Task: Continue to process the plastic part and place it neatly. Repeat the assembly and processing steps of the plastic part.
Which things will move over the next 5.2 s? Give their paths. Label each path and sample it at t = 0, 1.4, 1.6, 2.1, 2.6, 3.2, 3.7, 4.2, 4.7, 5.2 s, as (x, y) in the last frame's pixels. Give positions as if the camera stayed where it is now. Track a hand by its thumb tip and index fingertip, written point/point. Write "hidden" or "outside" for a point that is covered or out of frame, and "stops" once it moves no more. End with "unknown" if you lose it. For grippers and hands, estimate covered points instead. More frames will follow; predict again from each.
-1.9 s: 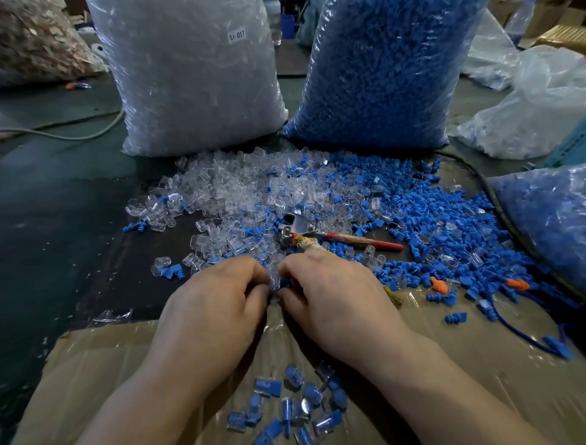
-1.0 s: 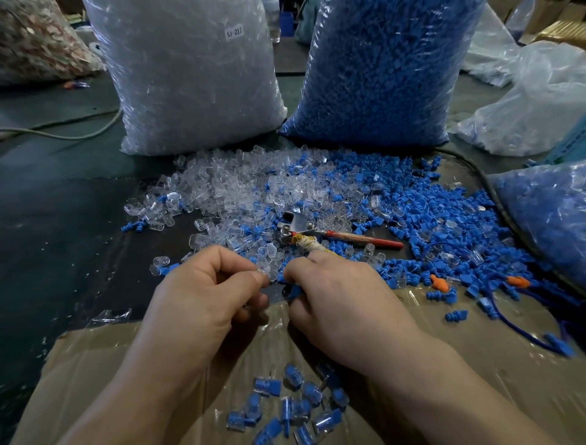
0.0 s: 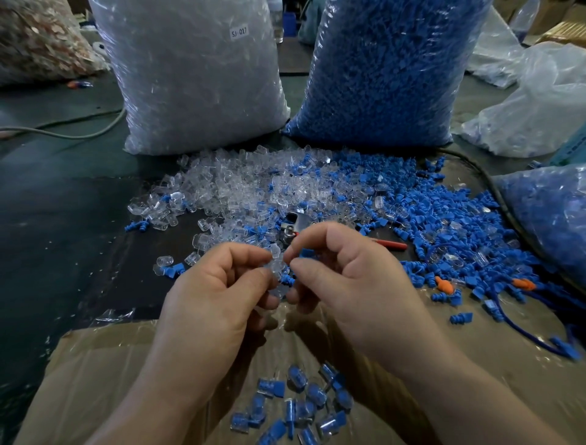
pliers with red and taped handles: (300, 226) (318, 245) (318, 246) (308, 254) (299, 263) (318, 258) (321, 242) (333, 238) stops
blue plastic plug: (306, 254) (269, 266) (265, 266) (254, 257) (249, 255) (240, 250) (257, 264) (275, 281) (297, 299) (294, 318)
clear plastic cap: (274, 263) hidden hidden hidden hidden hidden hidden hidden (287, 297) (288, 319)
left hand: (263, 269)/(272, 254) (268, 275)/(266, 258) (262, 275)/(260, 256) (255, 264)/(251, 248) (247, 268)/(250, 245) (237, 261)/(241, 247) (270, 274)/(279, 261) (266, 256)/(280, 284) (289, 305)/(288, 293) (313, 354)/(312, 330)
right hand: (292, 264)/(288, 257) (317, 273)/(331, 221) (321, 270)/(325, 225) (330, 284)/(314, 240) (323, 293)/(302, 237) (318, 286)/(318, 247) (301, 259)/(310, 238) (292, 264)/(299, 277) (311, 277)/(331, 312) (277, 281)/(297, 260)

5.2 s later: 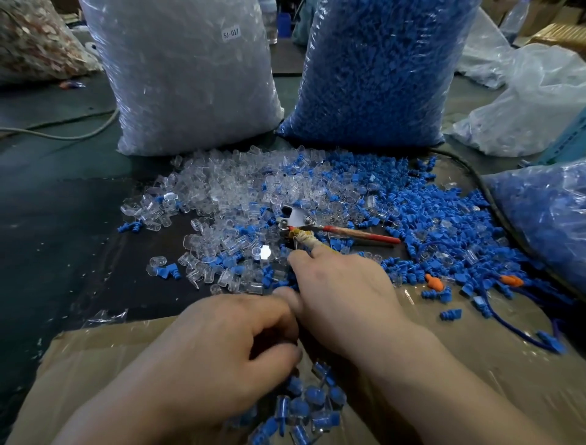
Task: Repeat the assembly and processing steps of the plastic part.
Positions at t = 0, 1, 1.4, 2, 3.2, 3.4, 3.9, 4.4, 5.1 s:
pliers with red and taped handles: (320, 236) (320, 236) (320, 236) (320, 236) (320, 236) (320, 236) (310, 218) (284, 254) (290, 258)
blue plastic plug: (286, 316) (282, 351) stops
clear plastic cap: (279, 317) (281, 358) stops
blue plastic plug: hidden (286, 244) (281, 248) (291, 255) (269, 269) (266, 271) (249, 262) (242, 255) (230, 244)
clear plastic cap: hidden (251, 258) (264, 263) (257, 260) hidden hidden hidden hidden hidden
left hand: (304, 351)/(304, 328) (254, 265)/(260, 246) (259, 266)/(268, 254) (246, 259)/(252, 249) (264, 279)/(269, 272) (256, 280)/(260, 267) (242, 270)/(249, 262) (228, 248)/(233, 242) (226, 250)/(230, 238)
right hand: (269, 280)/(290, 259) (294, 266)/(283, 250) (287, 266)/(282, 253) (298, 254)/(283, 245) (276, 272)/(261, 264) (300, 269)/(301, 203) (325, 245)/(338, 203) (315, 288)/(297, 231) (301, 284)/(301, 257)

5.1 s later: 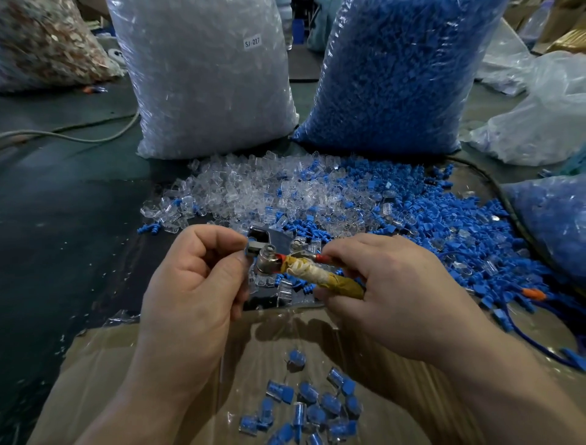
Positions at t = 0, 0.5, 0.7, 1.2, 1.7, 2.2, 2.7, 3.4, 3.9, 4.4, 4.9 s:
pliers with red and taped handles: (307, 266) (333, 244) (333, 246) (337, 247) (337, 247) (337, 247) (337, 247) (337, 247) (337, 247) (337, 247) (331, 249)
blue plastic plug: (247, 250) (282, 281) (286, 279) (286, 279) (302, 321) (319, 365) stops
clear plastic cap: hidden hidden hidden (282, 283) (297, 325) (314, 369) stops
blue plastic plug: hidden hidden hidden hidden hidden hidden (311, 270) (295, 265) (285, 279) (279, 276) (273, 273)
clear plastic cap: hidden hidden hidden hidden hidden hidden (259, 271) (285, 273) (282, 278) hidden hidden
left hand: (242, 256)/(247, 243) (272, 278)/(278, 277) (279, 278)/(282, 282) (275, 267)/(284, 290) (314, 355)/(314, 336) (289, 295)/(266, 301) (260, 273)/(257, 266) (283, 279)/(281, 275) (274, 277)/(286, 282) (291, 287)/(284, 271) (269, 283)/(274, 273)
right hand: (317, 292)/(316, 264) (326, 265)/(352, 227) (322, 259)/(342, 221) (298, 273)/(299, 280) (299, 298)/(326, 292) (293, 285)/(311, 286) (318, 269)/(306, 265) (300, 267)/(293, 257) (294, 275)/(283, 272) (296, 271)/(282, 262) (329, 274)/(345, 224)

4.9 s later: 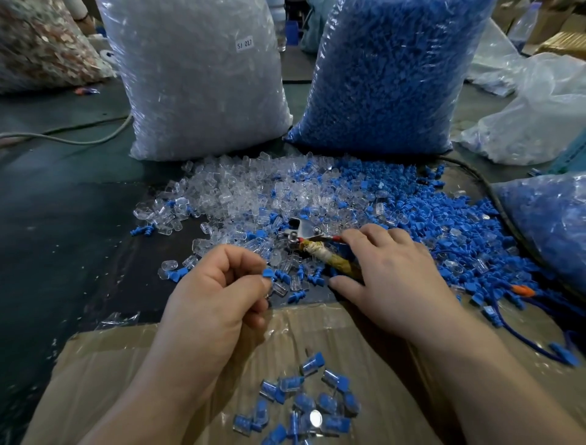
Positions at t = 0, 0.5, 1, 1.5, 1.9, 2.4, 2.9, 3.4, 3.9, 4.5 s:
pliers with red and taped handles: (325, 249) (325, 219) (304, 265) (303, 271) (326, 251) (331, 243) stops
blue plastic plug: (268, 273) (257, 261) (250, 258) (251, 260) (262, 275) (283, 283) (295, 307) (309, 335) (325, 368) (325, 368)
clear plastic cap: hidden hidden hidden hidden hidden (281, 288) (292, 312) (306, 340) (322, 374) (322, 374)
left hand: (264, 283)/(269, 272) (252, 272)/(255, 258) (246, 270)/(250, 252) (245, 268)/(253, 254) (253, 280)/(263, 270) (276, 282)/(286, 265) (279, 269)/(278, 279) (304, 366)/(312, 335) (291, 290)/(274, 242) (262, 261)/(256, 235)
right hand: (323, 273)/(339, 224) (339, 259)/(336, 209) (332, 297)/(306, 240) (318, 298)/(305, 263) (324, 275)/(334, 226) (282, 290)/(288, 287) (280, 275)/(293, 298) (287, 288)/(321, 268) (277, 284)/(293, 273) (288, 256)/(296, 270)

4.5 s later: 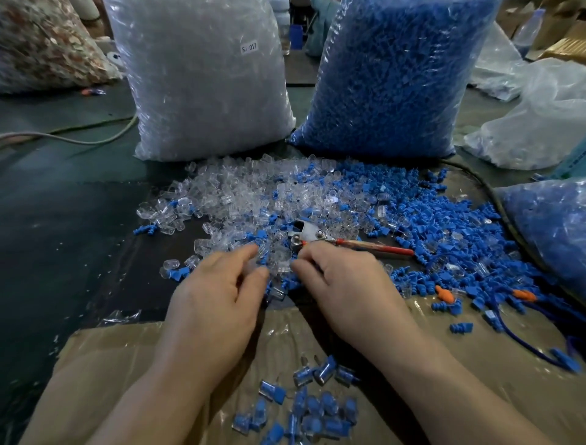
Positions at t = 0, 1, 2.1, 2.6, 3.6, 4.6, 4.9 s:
pliers with red and taped handles: (328, 241) (328, 241) (328, 241) (324, 252) (301, 273) (328, 247) (328, 247)
blue plastic plug: hidden (309, 263) hidden (267, 276) (248, 262) (287, 277) (280, 277)
clear plastic cap: hidden (276, 251) (279, 282) hidden hidden hidden (278, 274)
left hand: (264, 262)/(258, 237) (267, 262)/(275, 234) (280, 289)/(278, 276) (261, 283)/(266, 271) (241, 268)/(251, 259) (278, 280)/(287, 275) (272, 264)/(276, 287)
right hand: (290, 257)/(297, 271) (308, 262)/(294, 251) (288, 279)/(274, 270) (317, 274)/(335, 228) (305, 298)/(303, 270) (290, 296)/(293, 286) (279, 275)/(289, 293)

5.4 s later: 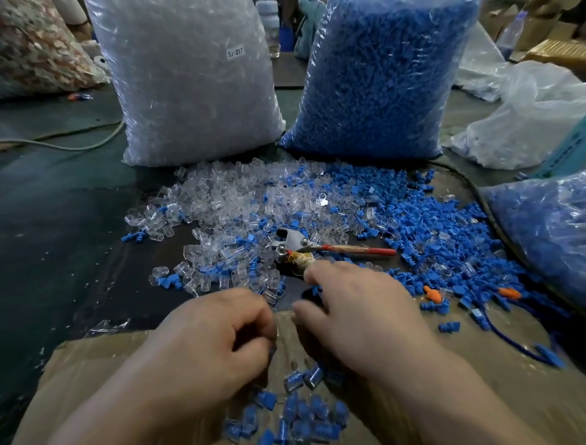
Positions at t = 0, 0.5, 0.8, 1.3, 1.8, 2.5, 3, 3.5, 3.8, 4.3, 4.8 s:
pliers with red and taped handles: (316, 253) (316, 253) (316, 253) (316, 253) (316, 253) (316, 253) (316, 253) (316, 253) (309, 254) (312, 223) (291, 274)
blue plastic plug: (276, 330) (285, 377) stops
clear plastic cap: (273, 327) (280, 374) stops
blue plastic plug: hidden hidden hidden hidden (295, 262) (272, 282) (270, 282) (263, 282) (259, 280) (240, 263) (240, 264)
clear plastic cap: hidden hidden hidden hidden (250, 265) (266, 278) (266, 281) hidden hidden hidden hidden
left hand: (272, 346)/(278, 328) (275, 302)/(269, 263) (277, 299)/(274, 291) (251, 283)/(262, 282) (241, 265)/(244, 260) (255, 279)/(263, 280) (262, 286)/(268, 280) (264, 291)/(263, 279) (257, 288)/(259, 276) (237, 274)/(236, 255) (234, 273)/(240, 260)
right hand: (285, 296)/(302, 283) (266, 298)/(283, 285) (274, 290)/(283, 290) (281, 285)/(285, 284) (292, 268)/(285, 254) (269, 286)/(264, 279) (277, 284)/(268, 276) (282, 289)/(269, 256) (301, 279)/(316, 229) (325, 262)/(321, 219) (305, 300)/(288, 252)

